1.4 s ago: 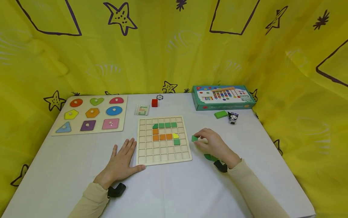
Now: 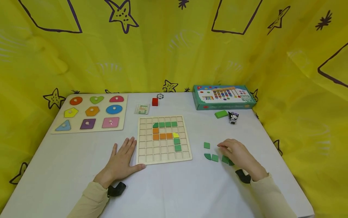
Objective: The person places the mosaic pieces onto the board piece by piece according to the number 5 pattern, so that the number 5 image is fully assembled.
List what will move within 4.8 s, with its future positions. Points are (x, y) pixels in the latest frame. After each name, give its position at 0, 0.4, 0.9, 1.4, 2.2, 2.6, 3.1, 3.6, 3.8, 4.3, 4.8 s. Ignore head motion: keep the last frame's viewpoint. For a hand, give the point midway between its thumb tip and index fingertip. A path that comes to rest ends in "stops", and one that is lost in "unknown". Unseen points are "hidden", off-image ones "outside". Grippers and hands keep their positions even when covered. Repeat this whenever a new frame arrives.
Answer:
green quarter-circle mosaic tile: (231, 163) (232, 161) (232, 160) (202, 150) (179, 155) stops
green square mosaic tile: (225, 159) (225, 159) (225, 159) (225, 159) (225, 159) (225, 159) (225, 158) (203, 151) (187, 153) (171, 155) (172, 155)
right hand: (221, 149) (231, 163) (233, 161) (203, 153) (179, 157) (201, 150) (225, 159) (204, 153) (188, 155) (174, 158) (189, 153)

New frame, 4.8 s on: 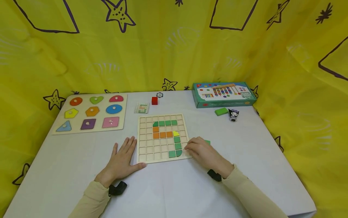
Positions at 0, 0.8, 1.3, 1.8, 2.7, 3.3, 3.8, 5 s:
green square mosaic tile: (215, 155) (215, 154) (193, 154) (165, 155) stops
green quarter-circle mosaic tile: (208, 154) (208, 154) (208, 154) (208, 154) (208, 153) (208, 152) (169, 153) (157, 155)
right hand: (189, 151) (218, 156) (195, 155) (169, 158) (200, 150) (209, 155) (174, 156) (160, 157)

